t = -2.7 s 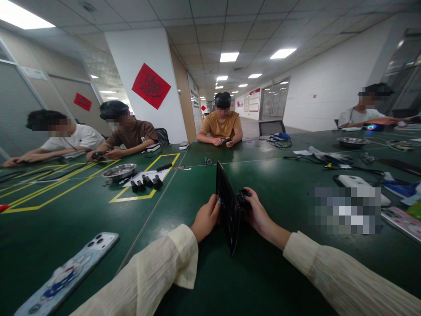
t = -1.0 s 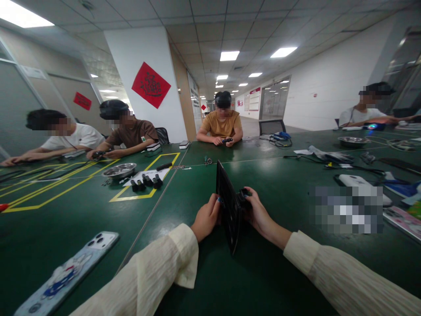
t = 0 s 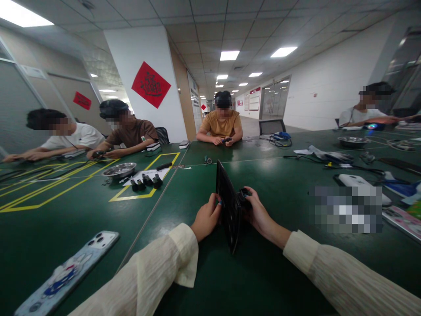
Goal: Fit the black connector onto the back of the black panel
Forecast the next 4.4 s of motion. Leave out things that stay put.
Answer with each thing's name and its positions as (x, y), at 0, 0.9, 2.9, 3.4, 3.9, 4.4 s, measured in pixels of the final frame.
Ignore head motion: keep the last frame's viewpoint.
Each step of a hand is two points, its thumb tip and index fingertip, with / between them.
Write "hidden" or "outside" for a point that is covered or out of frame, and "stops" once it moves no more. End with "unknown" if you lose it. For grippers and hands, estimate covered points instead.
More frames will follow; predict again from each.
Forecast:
black panel: (228, 206) (229, 206) hidden (226, 220) (223, 224) (223, 220)
black connector: (244, 200) (244, 200) (241, 199) (243, 196) (227, 200) (226, 200)
right hand: (245, 197)/(245, 189) (245, 196)/(244, 189) (233, 209)/(241, 184) (237, 205)/(242, 182) (225, 212)/(223, 184) (198, 273)/(193, 237)

